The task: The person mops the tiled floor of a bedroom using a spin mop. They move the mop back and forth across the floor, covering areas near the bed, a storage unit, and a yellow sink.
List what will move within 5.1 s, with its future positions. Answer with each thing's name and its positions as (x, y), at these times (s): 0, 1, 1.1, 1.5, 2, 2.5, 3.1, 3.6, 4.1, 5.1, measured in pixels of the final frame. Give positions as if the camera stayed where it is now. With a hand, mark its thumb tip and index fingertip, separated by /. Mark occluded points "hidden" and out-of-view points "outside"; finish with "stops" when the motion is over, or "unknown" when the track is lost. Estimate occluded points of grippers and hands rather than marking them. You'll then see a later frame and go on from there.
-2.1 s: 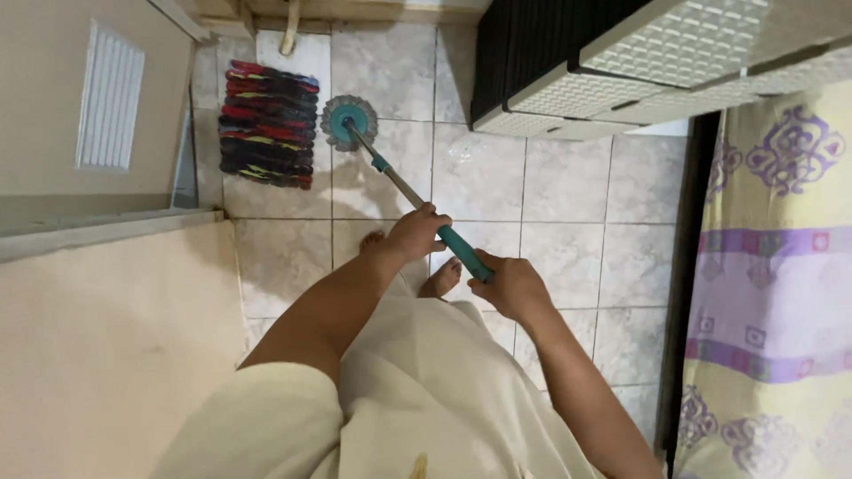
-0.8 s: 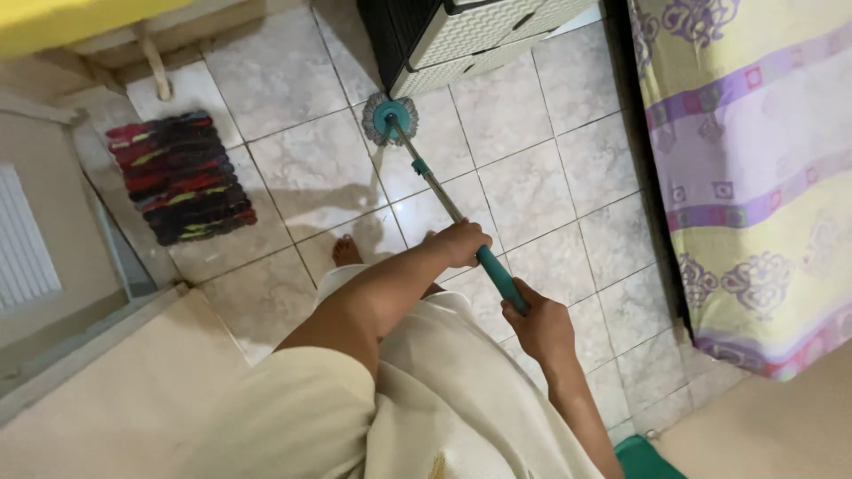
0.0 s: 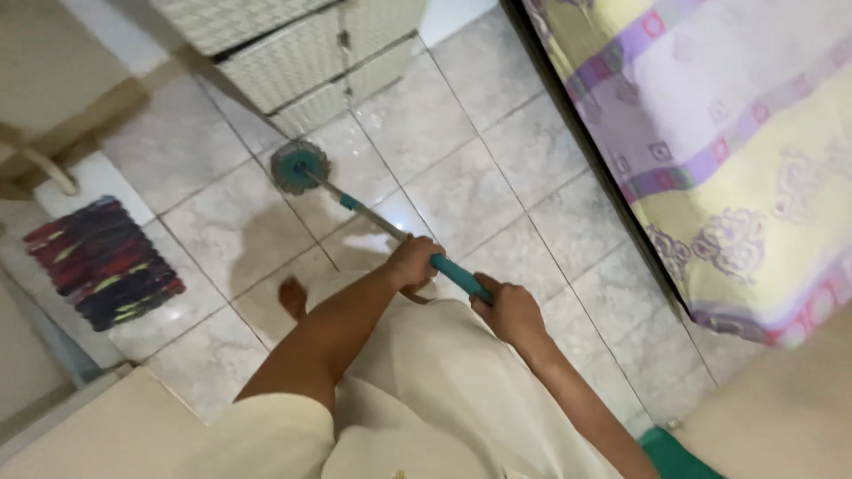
teal spin mop: (377, 220) (584, 80) (594, 73) (596, 62) (538, 156) (553, 174) (507, 172) (334, 246) (373, 242) (399, 235)
left hand: (438, 271)/(446, 257) (582, 173)/(594, 165) (589, 167)/(599, 157) (637, 120)/(619, 131) (587, 217)/(568, 189) (619, 214)/(608, 193) (591, 227)/(575, 204) (427, 252)/(410, 233) (473, 247)/(462, 226) (462, 241)/(444, 217)
right hand: (473, 305)/(475, 279) (647, 157)/(653, 156) (648, 149)/(654, 148) (656, 154)/(657, 145) (647, 221)/(632, 201) (677, 217)/(667, 201) (635, 239)/(621, 210) (460, 280)/(437, 254) (517, 259)/(496, 235) (538, 216)/(502, 205)

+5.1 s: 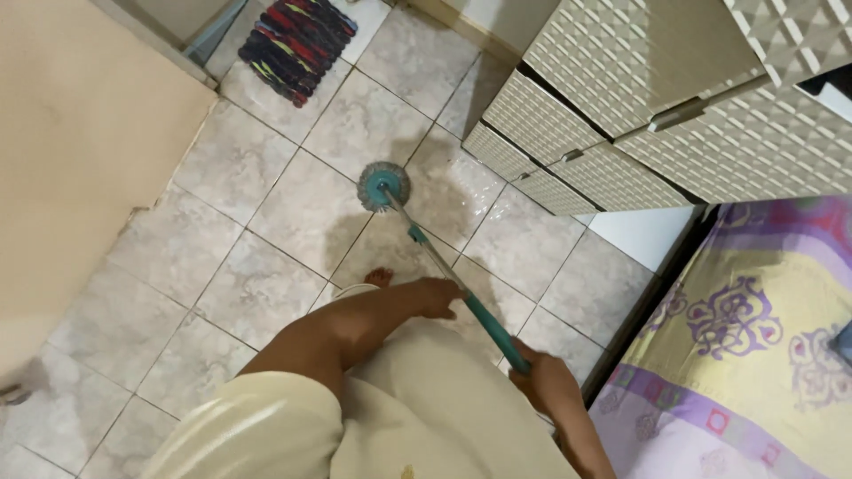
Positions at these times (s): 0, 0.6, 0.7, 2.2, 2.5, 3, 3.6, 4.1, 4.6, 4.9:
teal spin mop: (438, 258) (406, 236) (409, 242) (239, 151) (299, 193) (460, 294) (492, 323) (339, 235) (370, 262) (465, 341)
left hand: (455, 318)/(467, 293) (418, 277)/(428, 247) (415, 278)/(426, 248) (287, 224)/(301, 200) (335, 269)/(351, 251) (445, 375)/(466, 367) (468, 398)/(481, 377) (349, 301)/(359, 284) (374, 321)/(390, 307) (446, 399)/(465, 393)
right hand: (515, 374)/(508, 338) (482, 350)/(479, 312) (493, 357)/(488, 322) (267, 242)/(281, 219) (328, 295)/(344, 275) (449, 435)/(468, 414) (467, 457)/(488, 439) (355, 342)/(372, 315) (383, 375)/(404, 358) (461, 477)/(477, 460)

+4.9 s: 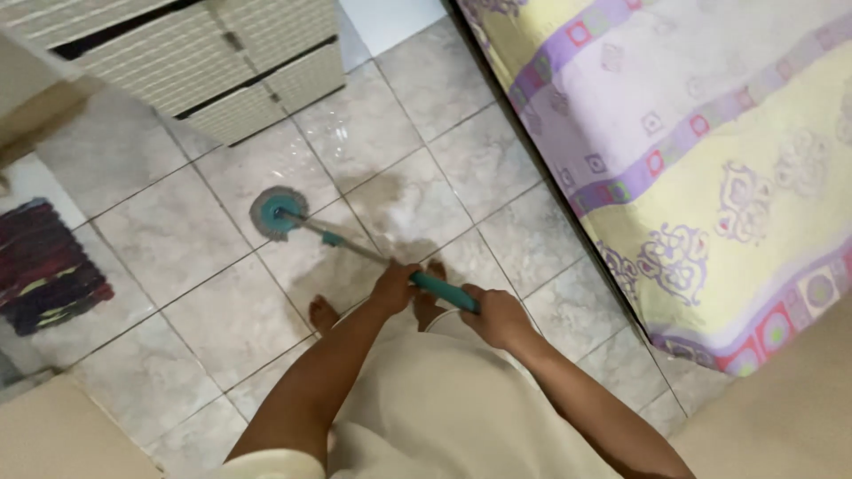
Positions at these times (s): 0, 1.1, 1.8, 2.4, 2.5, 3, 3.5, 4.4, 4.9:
teal spin mop: (359, 250) (548, 168) (364, 254) (254, 327) (265, 324) (386, 282) (520, 234) (359, 282) (194, 399)
left hand: (418, 289)/(423, 269) (591, 225)/(577, 217) (444, 295)/(430, 280) (342, 338)/(338, 319) (356, 333)/(354, 316) (453, 321)/(462, 306) (543, 301)/(554, 294) (445, 330)/(429, 313) (298, 376)/(290, 372)
right hand: (457, 317)/(461, 292) (600, 281)/(608, 261) (488, 314)/(472, 286) (371, 373)/(371, 345) (381, 370)/(378, 337) (488, 364)/(492, 339) (569, 345)/(580, 335) (462, 374)/(457, 340) (305, 442)/(285, 397)

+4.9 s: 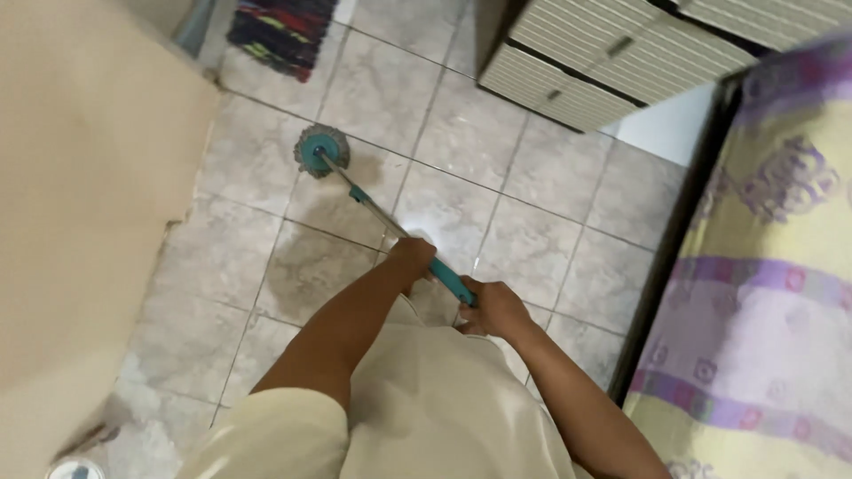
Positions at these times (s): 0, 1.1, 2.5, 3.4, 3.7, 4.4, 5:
teal spin mop: (382, 216) (302, 183) (450, 254) (539, 289) (566, 319) (552, 310) (527, 265)
left hand: (429, 276)/(424, 267) (355, 256)/(338, 222) (420, 274)/(416, 239) (493, 322)/(493, 292) (532, 333)/(532, 303) (493, 306)/(494, 277) (515, 320)/(528, 297)
right hand: (455, 327)/(459, 284) (368, 246)/(377, 226) (546, 341)/(541, 319) (609, 369)/(607, 371) (619, 410)/(625, 408) (591, 408)/(587, 379) (534, 353)/(542, 333)

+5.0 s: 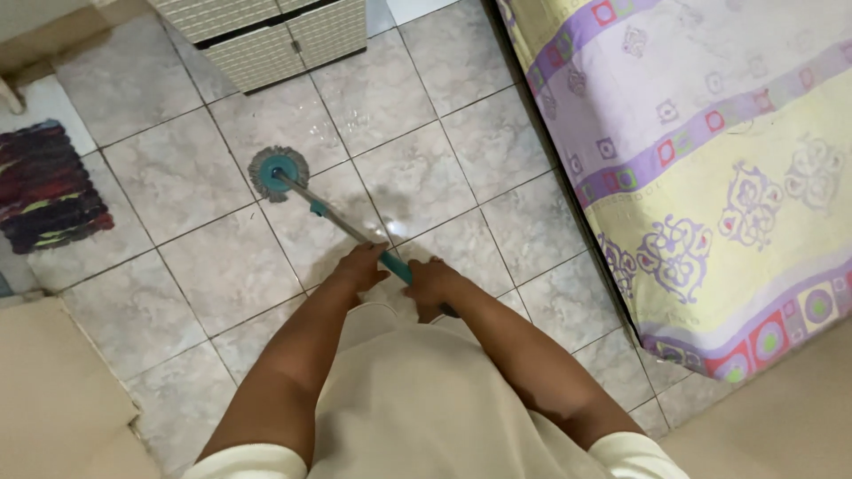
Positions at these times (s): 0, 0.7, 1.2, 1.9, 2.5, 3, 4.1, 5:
teal spin mop: (347, 228) (507, 238) (500, 193) (554, 181) (574, 249) (573, 179) (441, 295) (236, 359)
left hand: (389, 273)/(388, 243) (540, 293)/(555, 284) (505, 266)/(516, 242) (517, 261)/(520, 243) (519, 257)/(517, 238) (497, 256)/(491, 238) (359, 322)/(354, 300) (293, 371)/(288, 351)
right hand: (401, 295)/(406, 268) (584, 327)/(582, 315) (539, 275)/(540, 265) (565, 260)/(567, 255) (594, 354)/(596, 340) (559, 251)/(572, 240) (471, 383)/(485, 349) (315, 422)/(298, 380)

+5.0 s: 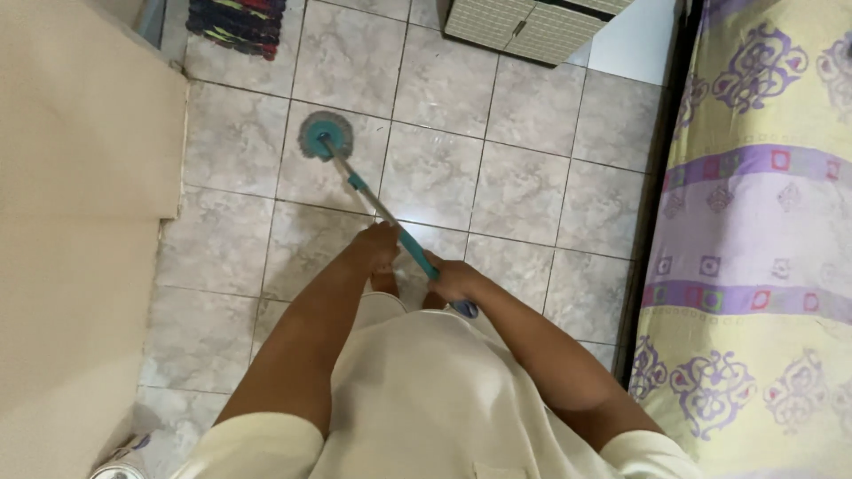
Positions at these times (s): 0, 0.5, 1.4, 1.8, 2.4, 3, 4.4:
teal spin mop: (377, 205) (486, 218) (570, 263) (412, 235) (193, 203) (189, 184) (488, 286)
left hand: (397, 250)/(397, 234) (430, 252)/(426, 233) (454, 265)/(453, 246) (360, 260)/(365, 239) (250, 257)/(259, 230) (265, 242)/(261, 210) (491, 350)/(495, 313)
right hand: (425, 291)/(422, 253) (534, 306)/(533, 278) (582, 361)/(590, 339) (424, 341)/(439, 303) (239, 291)/(263, 258) (226, 261)/(243, 236) (532, 381)/(530, 361)

